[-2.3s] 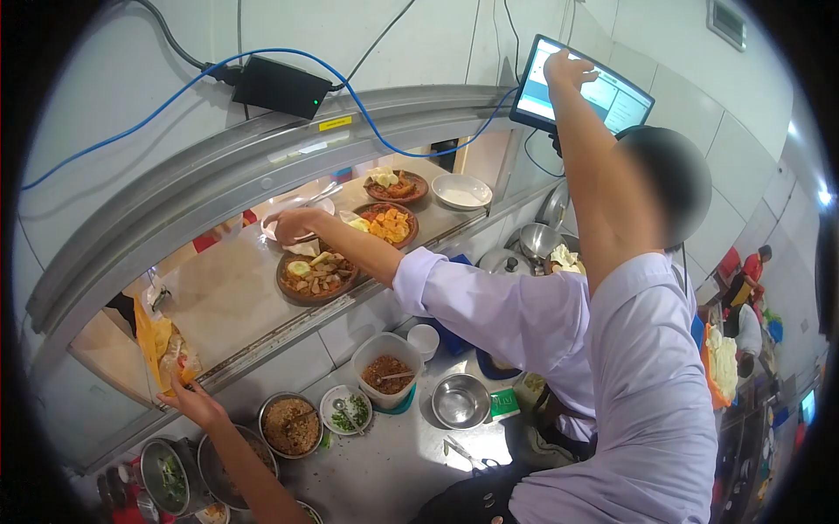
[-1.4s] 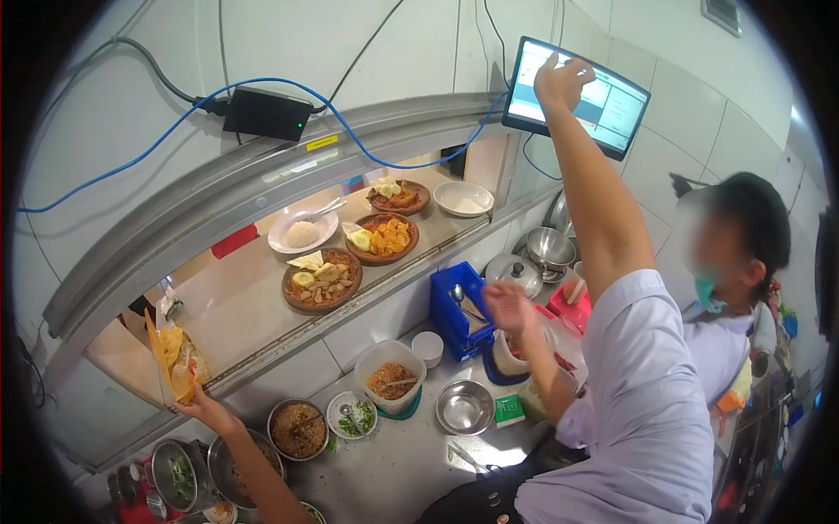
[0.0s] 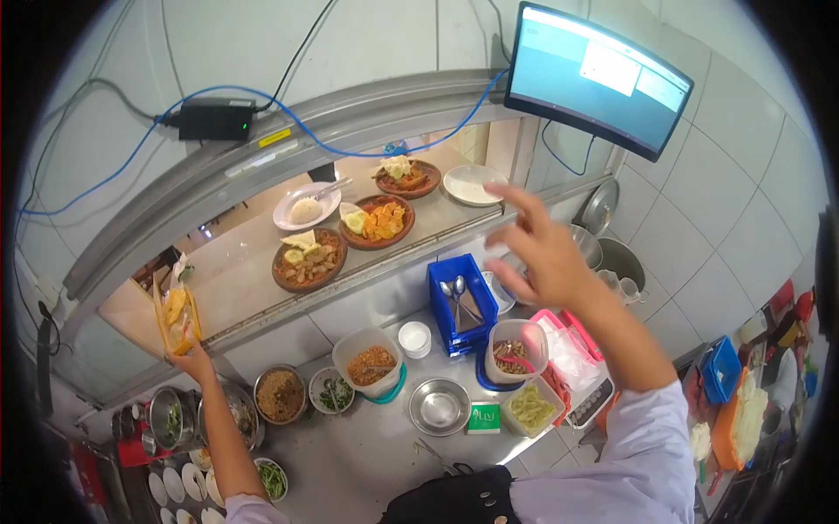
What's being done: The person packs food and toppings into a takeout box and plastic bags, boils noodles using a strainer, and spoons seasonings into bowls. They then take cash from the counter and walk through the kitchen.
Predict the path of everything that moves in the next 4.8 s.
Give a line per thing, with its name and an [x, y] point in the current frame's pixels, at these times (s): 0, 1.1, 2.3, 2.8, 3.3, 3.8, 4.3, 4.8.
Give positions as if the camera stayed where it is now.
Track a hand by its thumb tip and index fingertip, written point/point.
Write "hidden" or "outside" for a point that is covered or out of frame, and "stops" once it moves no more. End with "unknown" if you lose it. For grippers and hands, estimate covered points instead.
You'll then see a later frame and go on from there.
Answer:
left hand: [189, 336]/[167, 344] [296, 485]/[301, 484] outside outside outside outside unknown
right hand: [494, 258]/[501, 240] [472, 520]/[490, 516] outside outside outside unknown

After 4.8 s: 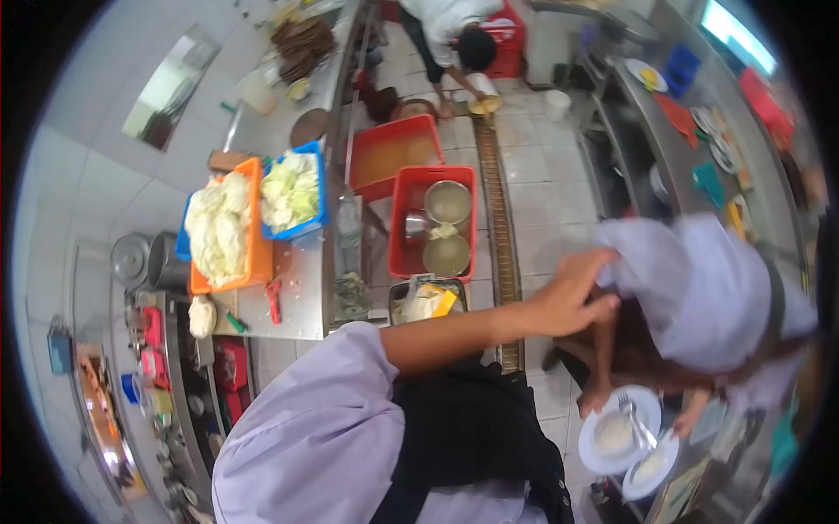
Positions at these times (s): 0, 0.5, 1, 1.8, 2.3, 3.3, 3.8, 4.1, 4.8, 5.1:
steel pot lid with black knob: [137, 335] [137, 335] [137, 335] [137, 335] [137, 335] [135, 348] [129, 317] stops
shallow white bowl: hidden hidden hidden hidden [116, 390] [133, 368] [126, 368] [113, 368] [125, 410] [145, 451]
left hand: [612, 307]/[616, 255] [586, 374]/[598, 361] [500, 334]/[498, 328] [332, 434]/[340, 440] [205, 427]/[210, 427] [143, 367]/[143, 365] [131, 366]/[133, 366] [119, 367]/[120, 369] [131, 412]/[130, 413] [147, 460]/[147, 467]
right hand: [614, 412]/[613, 412] [572, 296]/[573, 297] [482, 293]/[487, 294] [275, 387]/[281, 383] [136, 372]/[137, 370] [120, 345]/[120, 344] [114, 318]/[115, 316] [119, 319]/[117, 313] [130, 396]/[134, 399] [152, 436]/[157, 440]

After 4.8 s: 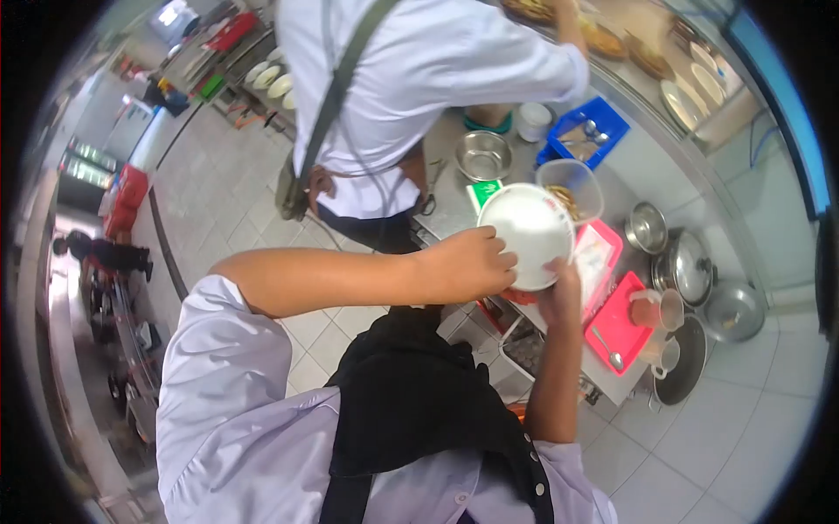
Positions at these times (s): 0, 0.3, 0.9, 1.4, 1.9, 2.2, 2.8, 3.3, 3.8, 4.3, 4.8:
shallow white bowl: [526, 236] [348, 273] [240, 153] [359, 115] [373, 113] [373, 113] [373, 113] [373, 113] [373, 113] hidden hidden
long metal stirring utensil: hidden hidden hidden hidden hidden hidden hidden [261, 62] [239, 57] [221, 53] [223, 52]
left hand: [493, 285]/[495, 279] [320, 258]/[312, 218] [228, 152]/[242, 154] [350, 104]/[356, 113] [358, 122]/[360, 123] [257, 149]/[263, 155] [221, 91]/[221, 99] [211, 61]/[209, 58] stops
right hand: [549, 263]/[544, 239] [402, 286]/[403, 252] [297, 109]/[324, 108] [302, 116]/[331, 116] [292, 109]/[309, 105] [279, 97]/[281, 100] [306, 66]/[312, 65] [288, 53]/[292, 49] [257, 77]/[259, 79] [223, 51]/[226, 52] [225, 46]/[228, 47]

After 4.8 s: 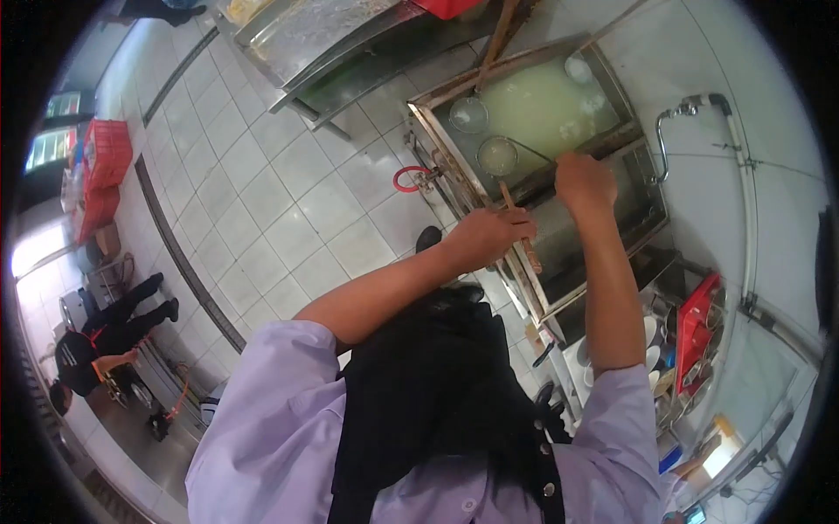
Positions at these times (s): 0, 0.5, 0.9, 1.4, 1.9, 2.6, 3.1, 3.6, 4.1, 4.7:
wooden-handled noodle strainer: [497, 156] [493, 158] [497, 157] [504, 155] [501, 141] [508, 143] [507, 145] [510, 158] [507, 162] [498, 157]
long metal stirring utensil: [532, 151] [531, 169] [524, 178] [535, 166] [533, 162] [539, 166] [540, 177] [528, 187] [534, 195] [588, 276]
left hand: [512, 238]/[527, 234] [514, 247]/[531, 243] [510, 259]/[533, 256] [517, 253]/[537, 249] [497, 222]/[520, 217] [492, 212]/[517, 214] [478, 212]/[502, 220] [488, 223]/[510, 233] [508, 232]/[519, 234] [530, 159]/[526, 148]
right hand: [573, 173]/[575, 176] [550, 172]/[553, 176] [550, 184]/[545, 182] [551, 180]/[549, 178] [554, 184]/[548, 184] [548, 194]/[544, 192] [550, 220]/[546, 211] [535, 217]/[533, 219] [540, 220]/[542, 222] [575, 308]/[576, 298]

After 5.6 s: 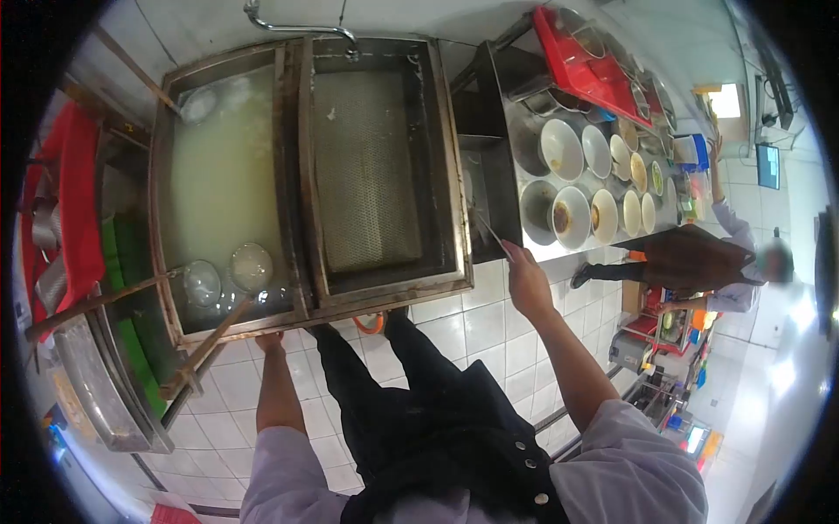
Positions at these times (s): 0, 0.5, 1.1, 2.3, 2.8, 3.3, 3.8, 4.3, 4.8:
steel pot of yellow oil: [582, 37] [582, 37] [582, 37] [582, 37] [582, 37] [582, 37] [582, 37] [585, 39] [645, 71]
small metal oil ladle: hidden hidden hidden hidden hidden [593, 36] [593, 36] [593, 36] [594, 62]
left hand: [262, 314]/[267, 314] [269, 312]/[260, 308] [432, 462]/[433, 469] [454, 426]/[463, 424] [416, 467]/[419, 463] [453, 403]/[452, 401] [590, 45]/[573, 55] [576, 37]/[568, 42] [642, 71]/[633, 72]
right hand: [515, 267]/[509, 244] [513, 263]/[503, 239] [497, 399]/[511, 390] [391, 395]/[391, 390] [440, 425]/[440, 421] [628, 280]/[624, 275] [658, 214]/[654, 213] [670, 190]/[665, 189] [662, 76]/[646, 65]

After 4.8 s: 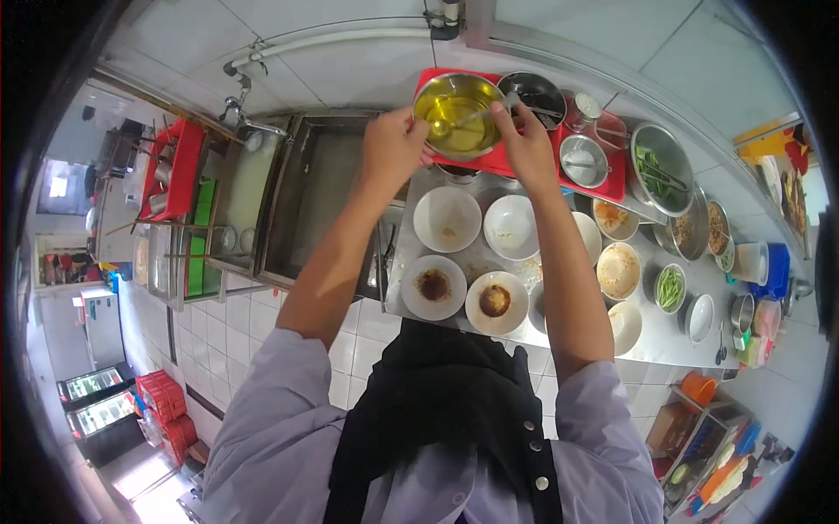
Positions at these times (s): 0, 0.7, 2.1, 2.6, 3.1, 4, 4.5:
steel pot of yellow oil: [458, 115] [471, 225] [451, 105] stops
small metal oil ladle: [469, 119] [527, 220] [460, 101] stops
deep white bowl: [511, 227] [511, 227] [511, 227] [511, 227] [515, 226] [505, 229] [509, 179]
metal sauce spoon: [540, 110] [540, 110] [532, 105] [521, 107] [541, 111] [530, 100] [528, 172]
left hand: [425, 121]/[431, 124] [441, 231]/[446, 224] [449, 169]/[446, 190] [499, 247]/[483, 254] [500, 240]/[499, 257] [479, 249]/[481, 260] [483, 198]/[483, 212]
right hand: [499, 112]/[507, 103] [567, 214]/[556, 217] [536, 103]/[542, 106] [525, 111]/[536, 108] [553, 104]/[556, 108] [551, 93]/[545, 97] [568, 172]/[554, 163]

